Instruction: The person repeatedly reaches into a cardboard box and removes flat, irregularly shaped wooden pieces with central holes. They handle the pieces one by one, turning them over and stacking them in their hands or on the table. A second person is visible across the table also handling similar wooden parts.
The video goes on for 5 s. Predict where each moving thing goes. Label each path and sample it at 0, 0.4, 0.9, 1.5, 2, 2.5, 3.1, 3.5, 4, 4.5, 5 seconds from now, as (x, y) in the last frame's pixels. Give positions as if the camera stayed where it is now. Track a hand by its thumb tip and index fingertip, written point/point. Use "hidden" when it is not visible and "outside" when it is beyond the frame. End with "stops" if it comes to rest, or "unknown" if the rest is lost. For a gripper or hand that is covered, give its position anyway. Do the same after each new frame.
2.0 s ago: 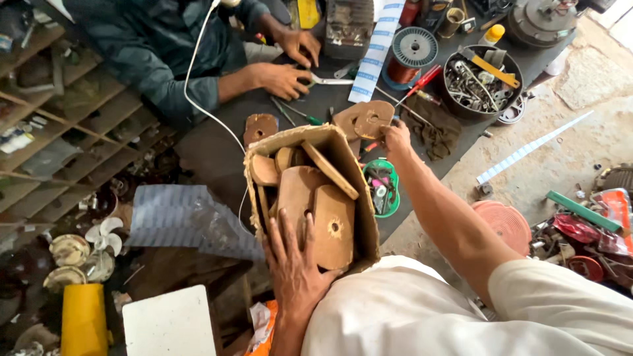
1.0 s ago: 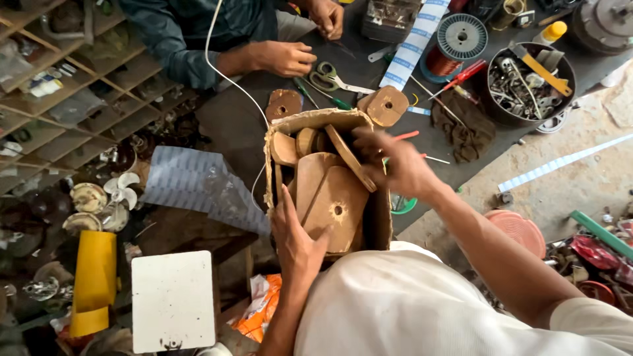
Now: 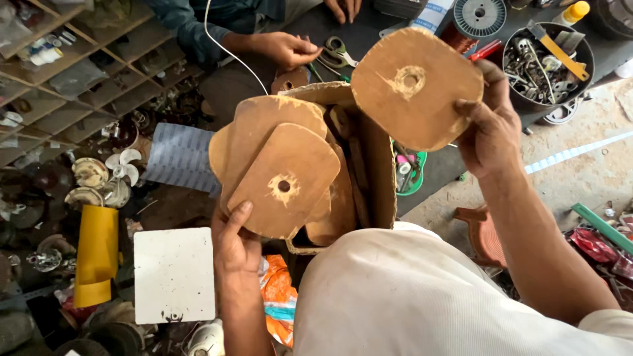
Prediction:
stack of flat wooden plates: (280, 173) (308, 164) (385, 157) (504, 100) (460, 109) (463, 105) stops
large rounded wooden plate: (415, 87) (388, 132) (407, 170) hidden hidden hidden hidden hidden hidden hidden hidden
large thick wooden plate: hidden hidden hidden (327, 166) (321, 169) (321, 169) (306, 177) (304, 172) (306, 175) (306, 176) (298, 171)
small square wooden block: hidden hidden hidden (358, 110) (358, 110) (358, 110) (342, 113) (331, 115) (350, 41) (331, 57) (331, 57)
left hand: (247, 206)/(235, 175) (277, 197)/(276, 172) (367, 180)/(342, 144) (367, 184)/(354, 151) (383, 191)/(377, 162) (378, 190)/(366, 163) (293, 208)/(291, 198) (289, 201)/(290, 197) (290, 207)/(291, 203) (288, 207)/(288, 203) (312, 197)/(314, 194)
right hand: (459, 105)/(477, 66) (417, 148)/(421, 110) (420, 140)/(404, 127) (537, 103)/(525, 100) (473, 118)/(469, 126) (465, 92)/(470, 84) (339, 127)/(335, 103) (342, 123)/(335, 108) (369, 52)/(370, 44) (367, 70)/(361, 55) (335, 154)/(330, 132)

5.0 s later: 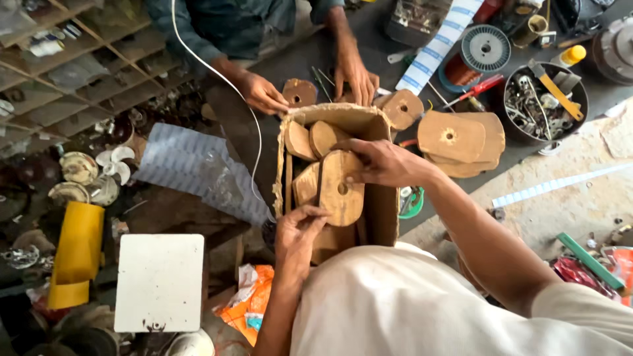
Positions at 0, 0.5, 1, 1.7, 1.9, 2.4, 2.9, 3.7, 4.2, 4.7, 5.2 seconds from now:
rounded square wooden piece: (403, 109) hidden hidden hidden hidden (431, 93) (402, 105) (389, 104) stops
large thick wooden plate: (310, 188) (324, 207) (326, 207) (352, 201) (350, 202) (353, 199) (354, 199) (359, 198) (378, 175) stops
oblong light wooden block: (341, 188) (375, 141) (398, 100) (397, 100) (393, 97) (438, 76) (411, 86) (398, 79) stops
rectangular plate with oval hole: hidden hidden hidden hidden hidden (390, 117) (399, 120) (413, 124) (426, 118) stops
left hand: (325, 216)/(328, 213) (335, 234)/(318, 204) (339, 240)/(324, 207) (350, 245)/(344, 209) (345, 240)/(337, 206) (343, 236)/(336, 204) (344, 233)/(336, 202) (340, 232)/(335, 199) (354, 242)/(353, 210) (298, 236)/(293, 216) (294, 249)/(262, 227)
right hand: (352, 176)/(347, 154) (394, 123)/(389, 112) (417, 94)/(418, 89) (404, 105)/(408, 109) (409, 103)/(417, 112) (455, 80)/(452, 83) (427, 86)/(430, 92) (430, 113)/(430, 110) (439, 111)/(452, 96) (344, 190)/(336, 179) (336, 215)/(320, 193)

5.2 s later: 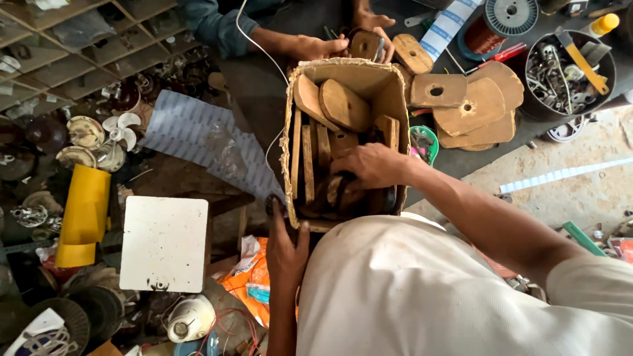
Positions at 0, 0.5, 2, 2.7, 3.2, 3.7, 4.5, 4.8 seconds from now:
wooden block with black band: (341, 188) (428, 46) (423, 68) stops
small rectangular wooden piece: hidden hidden hidden hidden hidden hidden (402, 26) (417, 43)
left hand: (305, 223)/(273, 200) (308, 222)/(281, 198) (319, 226)/(306, 225) (313, 225)/(309, 227) (323, 230)/(312, 226) (324, 232)/(316, 231) (331, 229)/(321, 226) (331, 228)/(321, 226)
right hand: (349, 191)/(333, 169) (448, 42)/(459, 25) (319, 194)/(304, 182) (317, 196)/(309, 176) (320, 207)/(319, 199) (331, 218)/(329, 215) (417, 36)/(413, 39) (431, 49)/(437, 40)

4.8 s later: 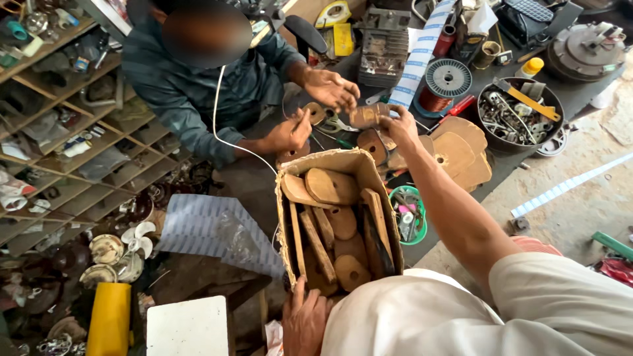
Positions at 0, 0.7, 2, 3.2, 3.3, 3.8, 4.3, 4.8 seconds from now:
small rectangular wooden piece: (369, 116) (380, 137) (358, 149) hidden hidden hidden hidden hidden
thick oval wooden block: (331, 187) (331, 187) (308, 182) stops
long oval wooden block: (299, 191) (299, 191) (287, 182) (323, 193) stops
left hand: (332, 302)/(323, 302) (332, 302)/(321, 304) (295, 294)/(275, 278) (298, 292)/(279, 276) (299, 294)/(280, 277) (306, 298)/(285, 275) (316, 282)/(279, 265) (310, 281)/(275, 262)
right hand: (381, 118)/(385, 108) (379, 140)/(391, 125) (321, 233)/(301, 234) (318, 264)/(296, 259) (317, 262)/(287, 255) (314, 236)/(303, 208) (315, 228)/(311, 215) (323, 204)/(325, 200)

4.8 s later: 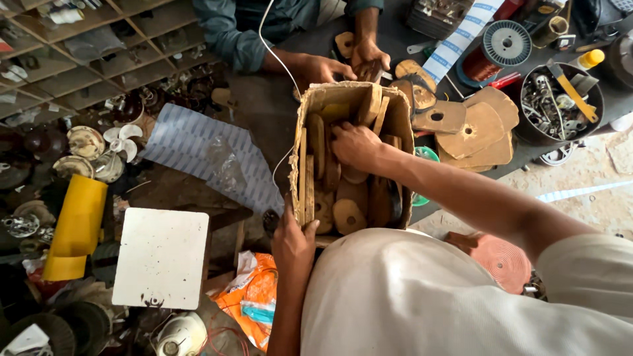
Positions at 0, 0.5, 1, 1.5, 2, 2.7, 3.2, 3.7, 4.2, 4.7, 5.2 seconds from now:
small oval wooden block: hidden hidden hidden hidden hidden (351, 160) (350, 144) (374, 110) (415, 158) (421, 217) hidden
thin brown wooden plate: hidden hidden hidden hidden hidden hidden hidden (379, 134) (387, 139) (383, 191) hidden
left hand: (318, 221)/(288, 194) (317, 222)/(286, 197) (316, 222)/(286, 196) (317, 223)/(287, 198) (319, 224)/(287, 197) (356, 227)/(361, 198) (361, 223)/(363, 195) (362, 212)/(357, 201) (362, 228)/(354, 210) (361, 204)/(370, 191) (366, 200)/(376, 182)
right hand: (344, 152)/(346, 150) (335, 133)/(339, 131) (353, 154)/(337, 122) (341, 148)/(347, 137) (342, 138)/(330, 126) (341, 163)/(353, 166) (341, 141)/(337, 140) (375, 97)/(364, 81) (395, 149)/(398, 138) (400, 213)/(385, 177) (396, 172)/(381, 136)

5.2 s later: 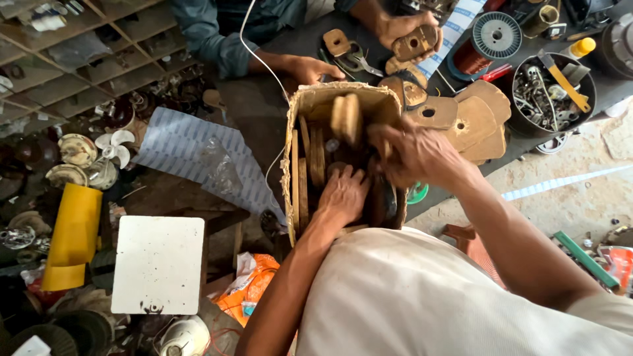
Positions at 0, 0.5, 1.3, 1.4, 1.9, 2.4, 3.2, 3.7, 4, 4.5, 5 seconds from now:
small oval wooden block: hidden hidden hidden (380, 211) (405, 126) (424, 65) (424, 91) (411, 92) (413, 94) (425, 86) (424, 90)
thin brown wooden plate: hidden hidden (365, 183) (354, 197) (356, 184) (352, 178) stops
long oval wooden block: (353, 119) (319, 123) stops
left hand: (359, 198)/(368, 179) (358, 196)/(365, 180) (336, 174)/(341, 168) (336, 178)/(340, 163) (357, 196)/(346, 178) (354, 192)/(347, 183) (352, 196)/(343, 183) (351, 194)/(343, 182) (352, 193)/(344, 182) (351, 194)/(343, 182) (347, 197)/(339, 184)
right hand: (386, 171)/(370, 135) (330, 146)/(301, 125) (371, 210)/(361, 197) (363, 211)/(352, 199) (340, 126)/(340, 124) (428, 41)/(426, 45) (435, 91)/(430, 84) (421, 98)/(415, 99) (418, 100)/(416, 103) (430, 94)/(430, 84) (444, 81)/(445, 72)

